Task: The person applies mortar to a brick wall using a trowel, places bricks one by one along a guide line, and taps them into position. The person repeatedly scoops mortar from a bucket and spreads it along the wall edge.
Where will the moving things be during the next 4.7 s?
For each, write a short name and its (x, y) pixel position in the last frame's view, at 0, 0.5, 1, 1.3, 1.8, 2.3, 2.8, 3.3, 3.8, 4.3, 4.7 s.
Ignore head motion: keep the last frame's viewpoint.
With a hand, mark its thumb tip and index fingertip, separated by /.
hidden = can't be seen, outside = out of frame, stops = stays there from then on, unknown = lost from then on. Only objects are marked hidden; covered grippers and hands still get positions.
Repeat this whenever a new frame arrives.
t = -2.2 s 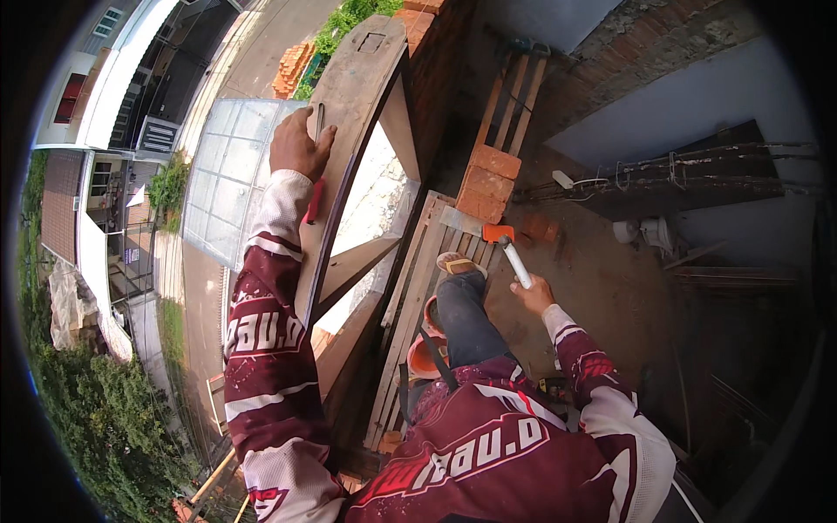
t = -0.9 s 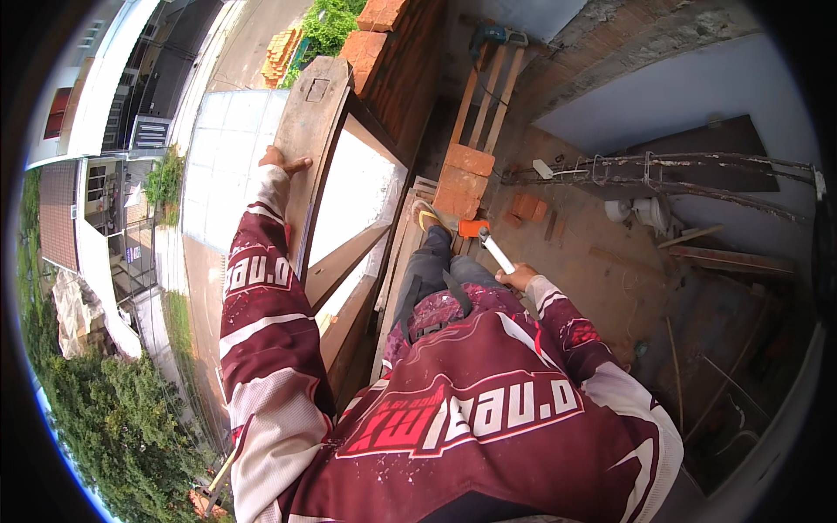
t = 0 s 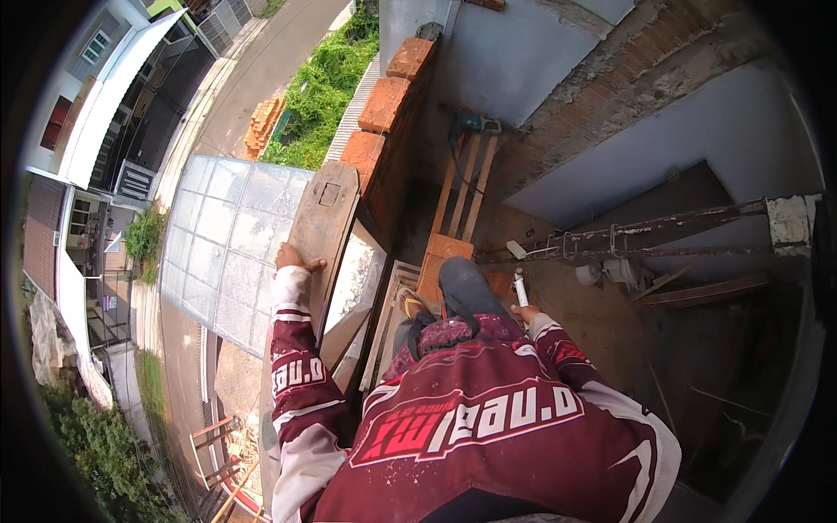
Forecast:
hammer with white handle: (521, 290) (542, 274) (505, 175) (461, 156) (435, 210) (438, 257) (435, 269) (450, 277) (443, 279) (441, 275) (450, 264)
orange half brick: (442, 287) (442, 287) (442, 287) (442, 287) (442, 287) (448, 286) (454, 286) (452, 299) (452, 294) (451, 293) (461, 294)
left hand: (321, 263)/(285, 247) (327, 268)/(288, 246) (328, 288)/(280, 265) (329, 297)/(282, 269) (326, 277)/(285, 259) (415, 306)/(412, 310) (461, 284)/(473, 280) (415, 326)/(412, 328) stops
right hand: (512, 307)/(517, 312) (539, 293)/(544, 299) (520, 190)/(523, 181) (478, 157)/(475, 149) (451, 199)/(440, 195) (451, 244)/(444, 237) (442, 260)/(433, 256) (449, 266)/(442, 265) (445, 269)/(440, 264) (443, 267)/(437, 262) (453, 257)/(448, 251)

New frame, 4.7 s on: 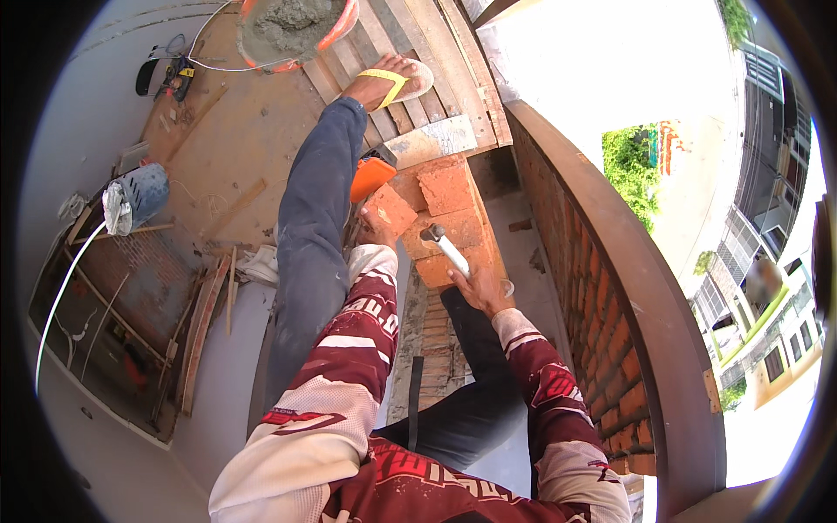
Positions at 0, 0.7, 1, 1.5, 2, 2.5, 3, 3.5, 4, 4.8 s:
hammer with white handle: (449, 250) (472, 262) stops
orange half brick: (388, 212) (442, 280) (486, 344) (535, 480) (584, 481) (603, 465) (600, 457) (599, 463) stops
left hand: (419, 89)/(414, 68) (415, 251)/(423, 255) (451, 272)/(453, 277) (630, 270)/(549, 219) (517, 288)/(460, 245) (482, 397)/(440, 381) (481, 408)/(433, 390) (482, 398)/(443, 386) (496, 434)/(469, 431) (494, 436)/(476, 427)
right hand: (454, 270)/(466, 265) (481, 297)/(452, 289) (480, 378)/(459, 366) (523, 468)/(516, 458) (577, 474)/(574, 467) (598, 457)/(596, 448) (593, 449)/(592, 436) stops

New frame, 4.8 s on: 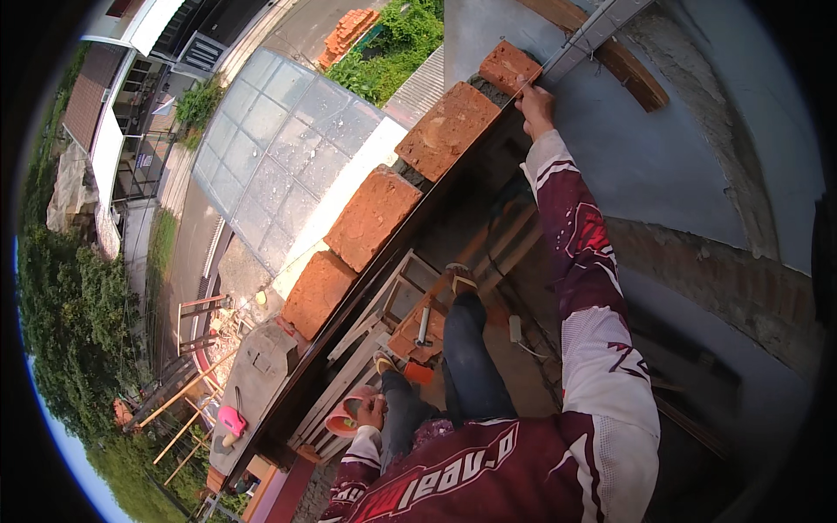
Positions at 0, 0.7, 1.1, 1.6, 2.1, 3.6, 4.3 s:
hammer with white handle: (424, 326) (424, 326) (424, 326) (424, 326) (424, 326) hidden (433, 279)
orange bucket of mortar: (362, 405) (362, 405) (362, 405) (362, 405) (362, 405) (354, 394) (384, 380)
left hand: (380, 396)/(382, 399) (384, 405)/(384, 408) (398, 424)/(395, 425) (388, 420)/(392, 422) (372, 423)/(389, 423) (364, 394)/(376, 399) (407, 373)/(415, 383)
right hand: (518, 74)/(519, 85) (470, 309)/(495, 296) (451, 355)/(469, 329) (411, 377)/(414, 357) (414, 364)/(417, 347) unknown

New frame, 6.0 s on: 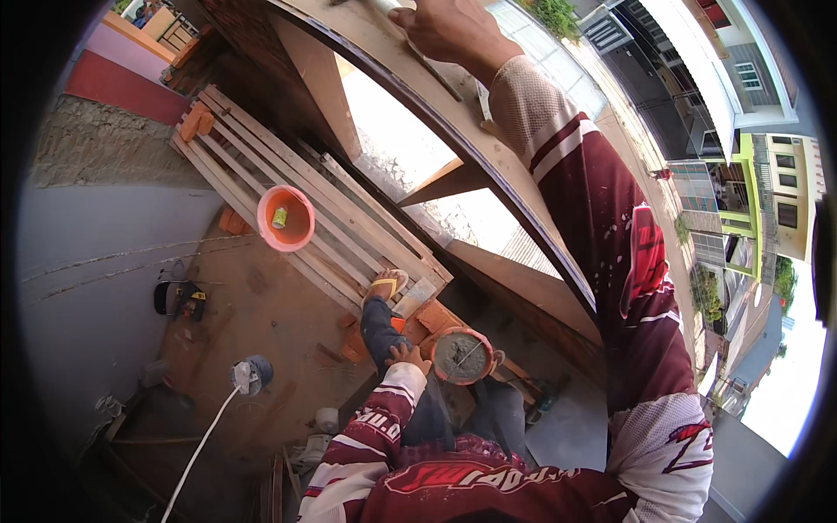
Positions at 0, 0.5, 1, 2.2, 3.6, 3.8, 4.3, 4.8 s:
hammer with white handle: (388, 8) (442, 31) stops
trowel with wooden handle: hidden (465, 108) (415, 301) (437, 356) (443, 355) (430, 348) (430, 352) (459, 375)
left hand: (430, 365)/(419, 351) (415, 352)/(406, 343) (398, 303)/(393, 293) (537, 79)/(524, 62) (503, 33)/(486, 12) (512, 34)/(494, 13) (514, 34)/(495, 15) (515, 53)/(497, 36)
right hand: (430, 19)/(454, 13) (554, 187)/(573, 172) (522, 386)/(538, 363) (466, 377)/(468, 376) (468, 380)/(474, 374) (457, 369)/(456, 367) (459, 378)/(456, 375) (498, 408)/(495, 404)

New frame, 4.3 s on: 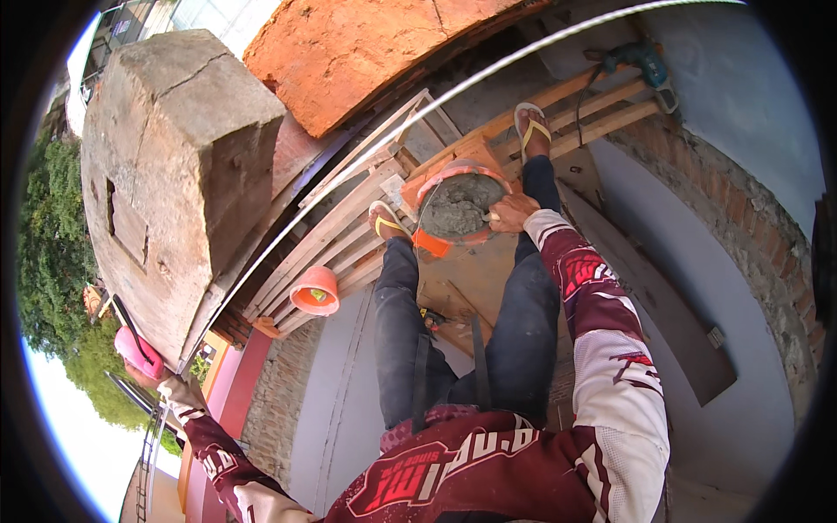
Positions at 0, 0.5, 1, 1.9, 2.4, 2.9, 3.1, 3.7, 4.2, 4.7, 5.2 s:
trowel with wooden handle: (471, 218) (496, 226) (542, 68) (470, 93) (433, 208) (470, 218) (462, 219) (467, 216) (479, 219) (600, 122) outside
left hand: (127, 354)/(126, 344) (131, 345)/(131, 335) (137, 330)/(135, 323) (135, 327)/(135, 321) (135, 333)/(137, 324) (128, 335)/(127, 329) (126, 340)/(123, 333) (131, 337)/(128, 335) (133, 338)/(131, 332) (136, 330)/(138, 322) (137, 331)/(136, 324)
right hand: (497, 226)/(500, 218) (538, 240)/(540, 229) (690, 131)/(679, 99) (492, 174)/(473, 161) (471, 247)/(474, 234) (488, 227)/(493, 218) (477, 234)/(481, 228) (490, 226)/(494, 218) (508, 234)/(510, 221) (689, 182)/(690, 151) (678, 34)/outside

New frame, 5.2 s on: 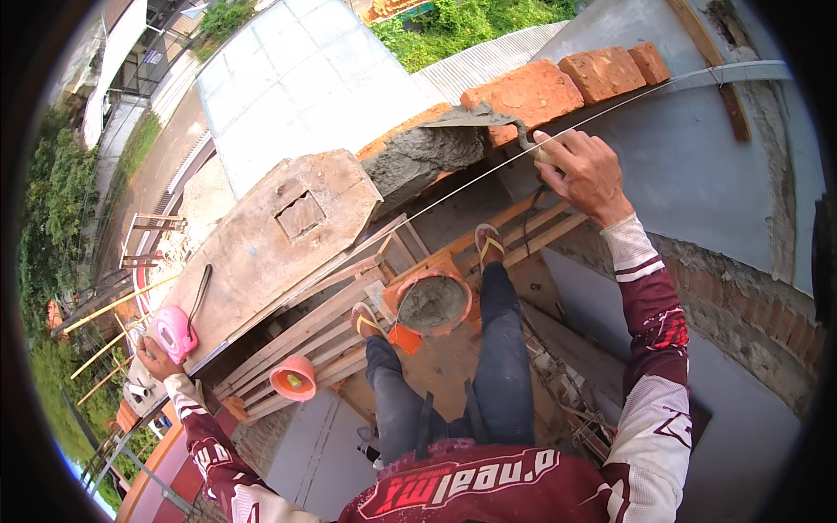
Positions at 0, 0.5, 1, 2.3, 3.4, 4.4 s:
trowel with wooden handle: (487, 119) (471, 158) (416, 210) (436, 119) (462, 277) (434, 314)
left hand: (144, 338)/(141, 335) (148, 336)/(144, 333) (149, 331)/(146, 331) (150, 330)/(147, 330) (133, 345)/(132, 342) (126, 343)/(124, 340)
right hand: (544, 162)/(540, 136) (509, 231)/(522, 200) (453, 254)/(475, 226) (485, 150)/(488, 136) (483, 303)/(486, 292) (447, 318)/(448, 317)

